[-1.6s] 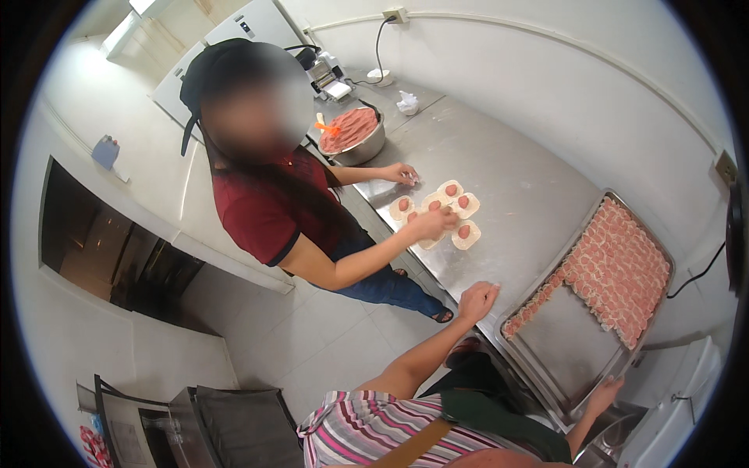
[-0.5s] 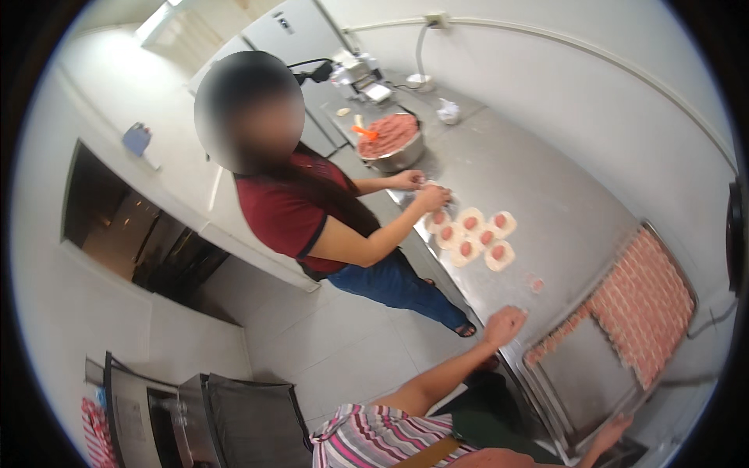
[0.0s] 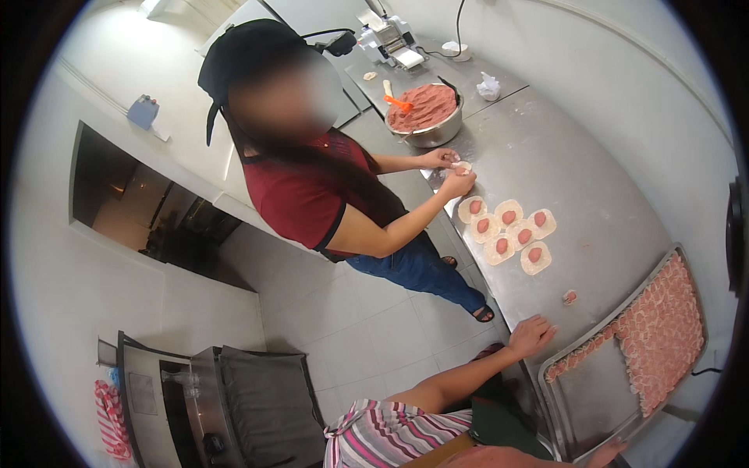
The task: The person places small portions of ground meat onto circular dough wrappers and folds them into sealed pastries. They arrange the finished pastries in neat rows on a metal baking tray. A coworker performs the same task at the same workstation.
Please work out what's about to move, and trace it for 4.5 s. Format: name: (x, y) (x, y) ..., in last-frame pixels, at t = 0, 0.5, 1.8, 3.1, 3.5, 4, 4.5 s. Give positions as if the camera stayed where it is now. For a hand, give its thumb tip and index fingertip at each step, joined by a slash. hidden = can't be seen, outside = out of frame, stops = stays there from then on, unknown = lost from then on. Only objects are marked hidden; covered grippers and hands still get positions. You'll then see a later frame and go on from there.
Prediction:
folded meat dumpling: (569, 297) (569, 297) (569, 297) (635, 396) hidden hidden hidden
left hand: (554, 328)/(545, 332) (556, 333)/(546, 336) (556, 332)/(547, 335) (549, 328)/(540, 330) (551, 331)/(544, 332) (551, 331)/(550, 329) (530, 214)/(528, 212)
right hand: (618, 435)/(625, 440) (618, 435)/(623, 440) (583, 312)/(593, 286) (628, 395)/(638, 398) (625, 402)/(643, 400) (568, 390)/(577, 382) (560, 419)/(572, 413)

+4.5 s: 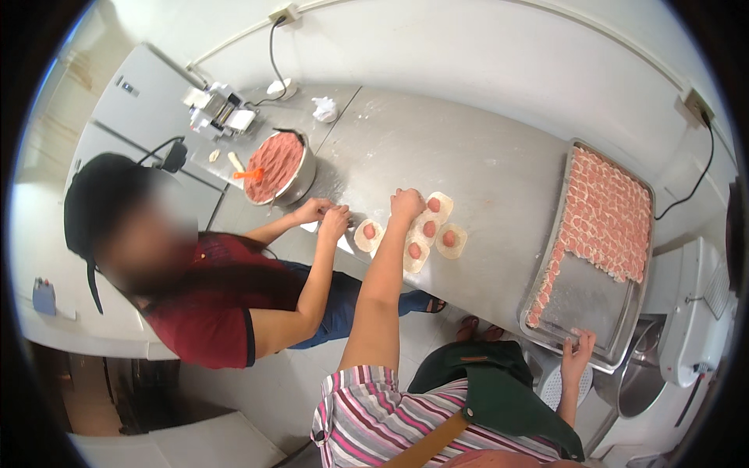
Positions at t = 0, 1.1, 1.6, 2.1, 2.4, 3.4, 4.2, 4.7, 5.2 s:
round dough wrapper with meat filling: (435, 206) (497, 273) (516, 267) (509, 267) (505, 274) (519, 276) (550, 288) (556, 300) (560, 311)
left hand: (420, 205)/(418, 204) (494, 269)/(499, 263) (508, 277)/(517, 270) (506, 275)/(513, 266) (503, 281)/(511, 283) (512, 283)/(523, 279) (552, 296)/(560, 288) (560, 305)/(564, 300) (565, 310)/(570, 310)
right hand: (569, 342)/(575, 331) (514, 263)/(506, 267) (534, 274)/(532, 272) (547, 291)/(543, 282) (520, 290)/(513, 272) (549, 322)/(543, 319) (560, 330)/(554, 326) (590, 306)/(574, 310) (580, 310)/(574, 310)

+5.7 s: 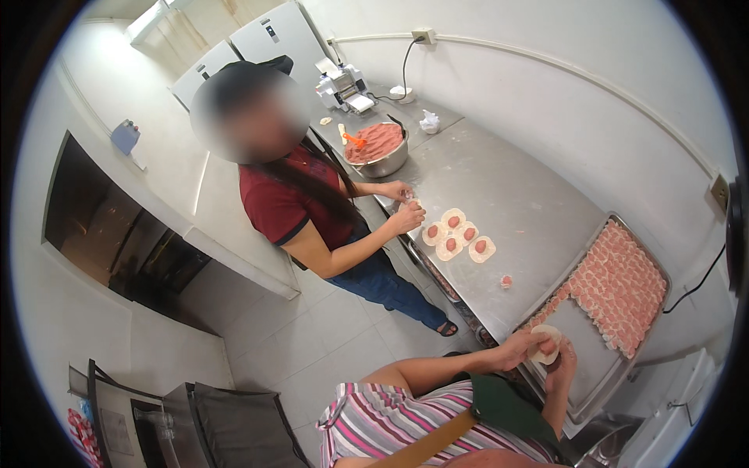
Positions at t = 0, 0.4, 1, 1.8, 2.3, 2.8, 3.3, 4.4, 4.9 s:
round dough wrapper with meat filling: (545, 344) (544, 339) (550, 330) (546, 319) (506, 292) (483, 284) (485, 294) stops
left hand: (546, 333)/(552, 335) (540, 323)/(551, 328) (541, 321)/(553, 323) (533, 312)/(542, 305) (494, 284)/(508, 282) (475, 282)/(488, 279) (477, 288)/(489, 288) stops
right hand: (565, 340)/(560, 338) (559, 336)/(555, 337) (554, 338)/(557, 326) (557, 328)/(550, 324) (524, 284)/(526, 277) (489, 279)/(492, 267) (509, 308)/(511, 304) stops

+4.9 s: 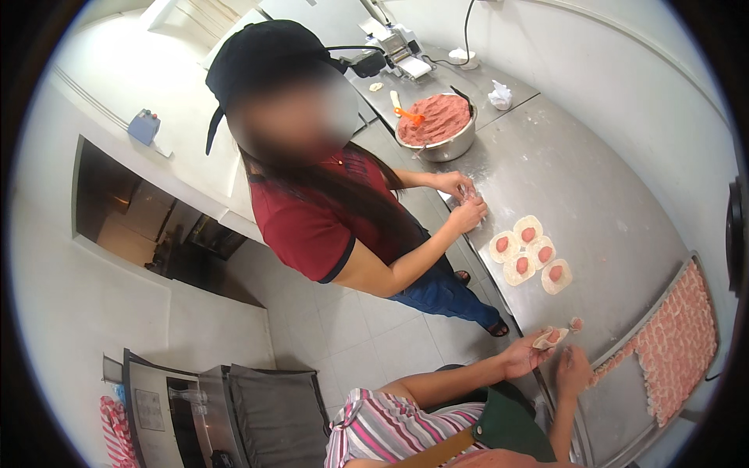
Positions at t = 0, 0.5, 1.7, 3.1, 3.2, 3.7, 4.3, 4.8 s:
round dough wrapper with meat filling: (550, 338) (548, 337) (539, 335) outside outside outside (438, 434) (521, 458)
left hand: (543, 329)/(557, 332) (540, 330)/(554, 331) (532, 330)/(545, 328) (543, 463)/(554, 464) (541, 463)/(553, 463) outside (433, 419)/(454, 423) (518, 444)/(533, 451)
right hand: (568, 354)/(571, 348) (568, 355)/(572, 348) (568, 352)/(571, 349) outside outside outside (436, 448)/(444, 447) outside/(543, 458)

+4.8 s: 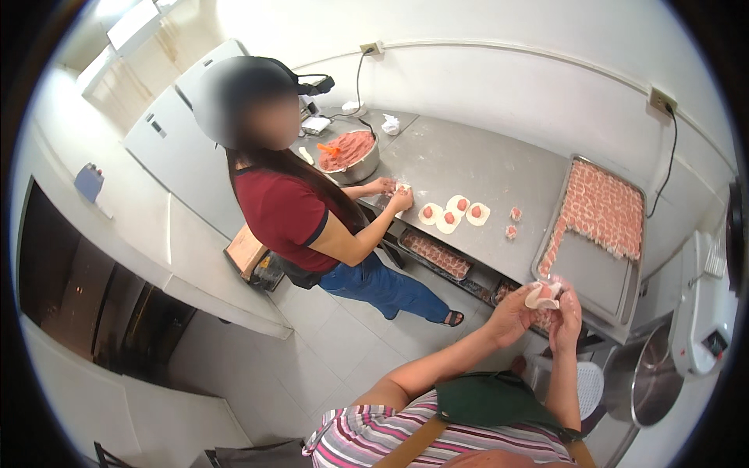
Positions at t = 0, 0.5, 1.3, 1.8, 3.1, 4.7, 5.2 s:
round dough wrapper with meat filling: (543, 295) (594, 247) (589, 206) (581, 208) (559, 200) (577, 208) (572, 217)
left hand: (531, 286)/(547, 285) (584, 246)/(591, 240) (579, 203)/(579, 198) (577, 208)/(570, 202) (554, 209)/(554, 188) (550, 224)/(561, 217) (554, 226)/(564, 218)
right hand: (568, 292)/(559, 283) (607, 252)/(604, 254) (602, 218)/(598, 218) (590, 215)/(591, 206) (562, 211)/(571, 203) (557, 218)/(564, 207) (559, 220)/(566, 211)

